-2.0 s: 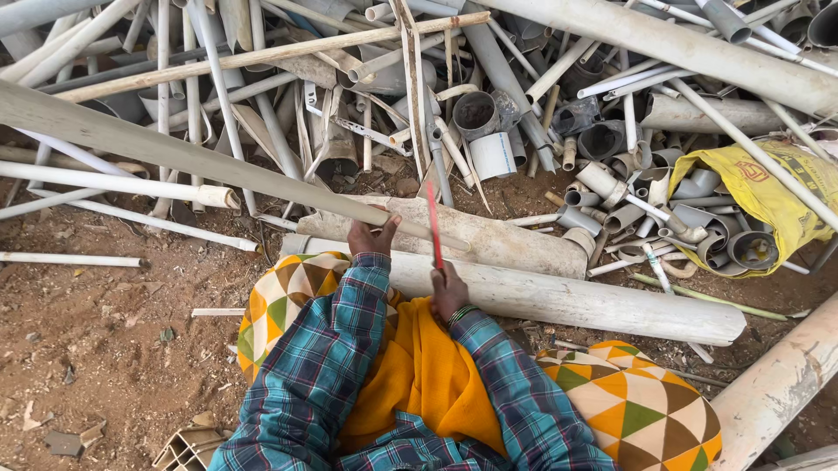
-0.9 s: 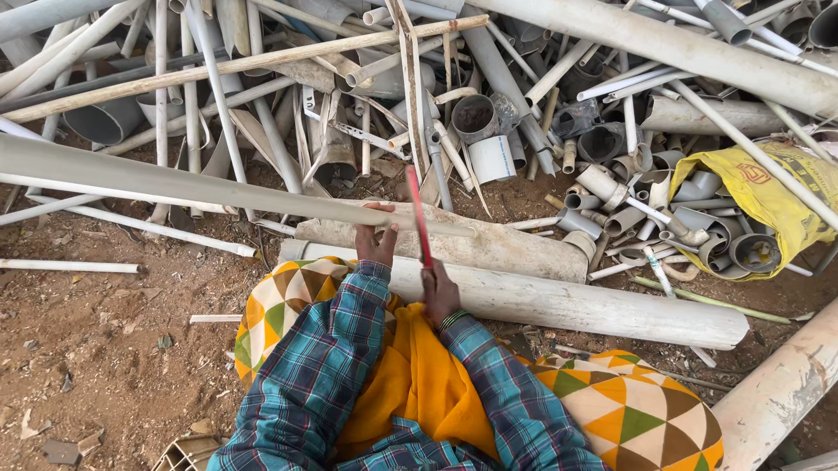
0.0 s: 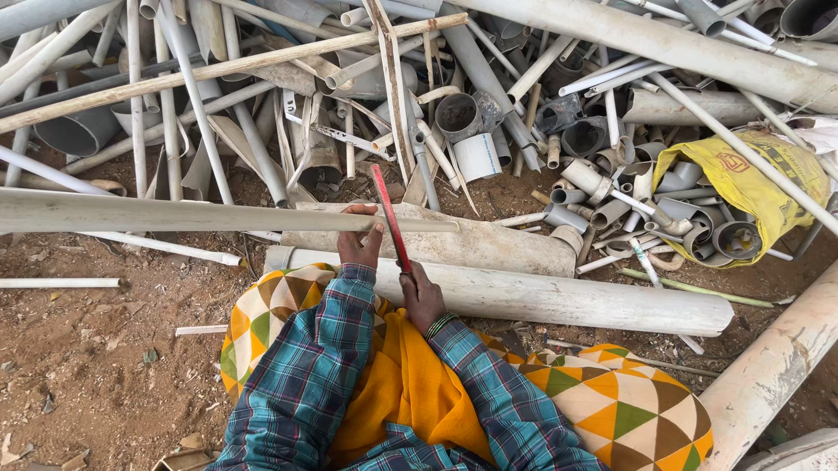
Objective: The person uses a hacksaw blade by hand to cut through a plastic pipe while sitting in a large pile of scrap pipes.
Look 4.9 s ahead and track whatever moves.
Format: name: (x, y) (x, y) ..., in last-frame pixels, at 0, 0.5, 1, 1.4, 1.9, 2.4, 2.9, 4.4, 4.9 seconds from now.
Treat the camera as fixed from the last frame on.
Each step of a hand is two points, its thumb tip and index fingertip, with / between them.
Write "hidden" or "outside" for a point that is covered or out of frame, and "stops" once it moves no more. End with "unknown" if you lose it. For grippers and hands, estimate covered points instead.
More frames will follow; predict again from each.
long grey plastic pipe: (216, 217) (212, 214) (211, 224) (214, 215) (224, 202) (223, 178) (222, 174) (218, 205) (222, 192)
red hacksaw blade: (392, 220) (395, 218) (396, 217) (384, 220) (392, 216) (392, 215) (409, 217) (446, 242) (450, 245)
right hand: (406, 281)/(406, 267) (405, 271)/(405, 255) (408, 270)/(405, 260) (399, 278)/(398, 261) (407, 271)/(407, 259) (407, 269)/(406, 260) (414, 267)/(416, 259) (437, 272)/(435, 272) (439, 272)/(439, 273)

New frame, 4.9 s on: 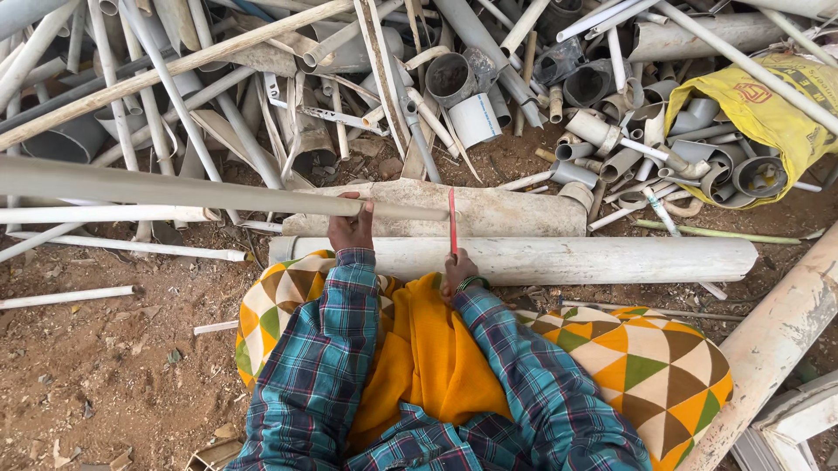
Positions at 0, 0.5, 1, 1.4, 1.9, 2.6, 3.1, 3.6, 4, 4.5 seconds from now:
long grey plastic pipe: (212, 195) (215, 186) (215, 195) (212, 197) (200, 170) (207, 168) (209, 170) (206, 172) (204, 170) (204, 157)
red hacksaw blade: (453, 222) (454, 225) (442, 219) (448, 221) (430, 224) (418, 215) (431, 220) (447, 229) (404, 208) (420, 218)
right hand: (444, 251)/(445, 251) (444, 252)/(446, 252) (435, 254)/(437, 252) (438, 253)/(438, 253) (426, 259)/(428, 259) (419, 263)/(423, 257) (426, 261)/(431, 254) (434, 263)/(441, 257) (412, 264)/(417, 255) (418, 265)/(424, 258)

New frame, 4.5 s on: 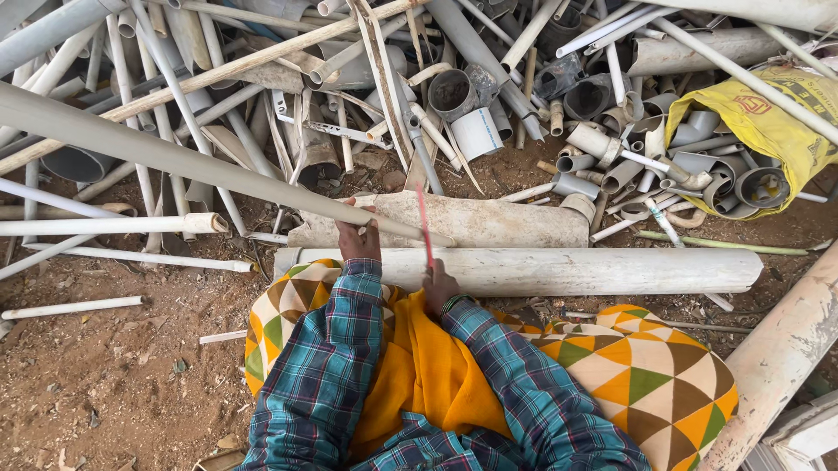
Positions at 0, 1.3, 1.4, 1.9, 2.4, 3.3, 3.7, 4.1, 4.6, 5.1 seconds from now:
long grey plastic pipe: (216, 173) (219, 171) (215, 171) (213, 171) (212, 173) (204, 170) (206, 172) (213, 187) (214, 233) (211, 242)
red hacksaw blade: (426, 229) (392, 219) (427, 232) (447, 246) (443, 243) (446, 242) (428, 229) (406, 214) (405, 211) (409, 208)
left hand: (374, 219)/(353, 201) (381, 217)/(357, 203) (378, 217)/(358, 203) (379, 217)/(362, 207) (382, 219)/(367, 208) (383, 220)/(368, 210) (382, 220)/(364, 210) (384, 220)/(369, 203) (381, 223)/(369, 210) (380, 213)/(370, 216)
right hand: (424, 275)/(430, 268) (409, 282)/(409, 267) (427, 276)/(434, 269) (433, 276)/(443, 271) (433, 278)/(445, 272) (434, 278)/(445, 274) (427, 272)/(432, 266) (416, 274)/(418, 264) (417, 267)/(419, 257) (418, 267)/(422, 257)

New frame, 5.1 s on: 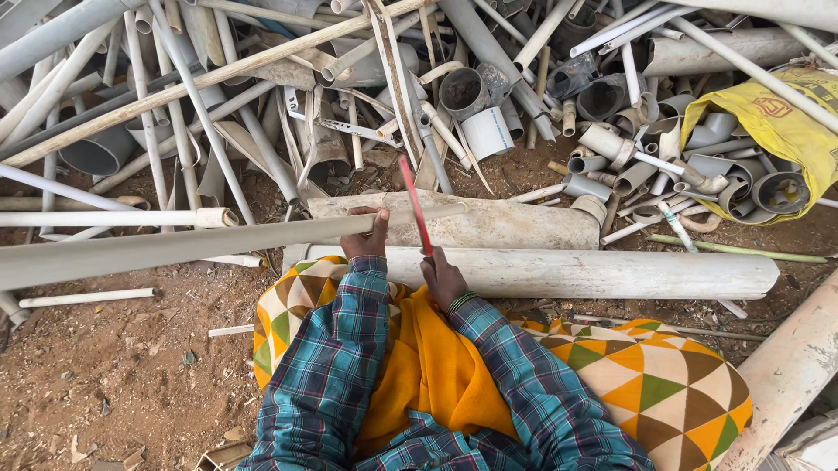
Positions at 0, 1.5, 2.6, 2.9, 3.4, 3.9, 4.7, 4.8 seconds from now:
long grey plastic pipe: (220, 241) (217, 217) (190, 180) (170, 137) (184, 162) (189, 176) (240, 163) (242, 165)
red hacksaw blade: (416, 205) (422, 212) (457, 231) (415, 207) (424, 214) (433, 218) (434, 204) (430, 201)
left hand: (386, 211)/(376, 214) (383, 213)/(371, 205) (388, 211)/(373, 205) (397, 220)/(380, 203) (389, 216)/(373, 206) (390, 215)/(372, 206) (409, 215)/(389, 196) (409, 212)/(393, 197)
right hand: (425, 265)/(430, 255) (432, 265)/(436, 257) (453, 268)/(460, 263) (428, 267)/(433, 258) (433, 270)/(435, 262) (436, 269)/(441, 263) (437, 263)/(440, 251) (437, 265)/(439, 254)

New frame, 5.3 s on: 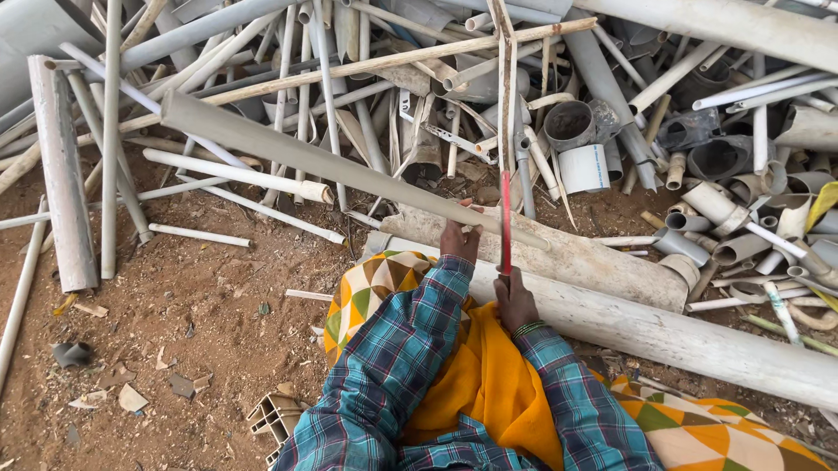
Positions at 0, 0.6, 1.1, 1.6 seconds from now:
long grey plastic pipe: (334, 169) (309, 188) (320, 177) (315, 172)
red hacksaw blade: (505, 224) (532, 261) stops
right hand: (498, 286)/(502, 279) (513, 293)/(521, 289) stops

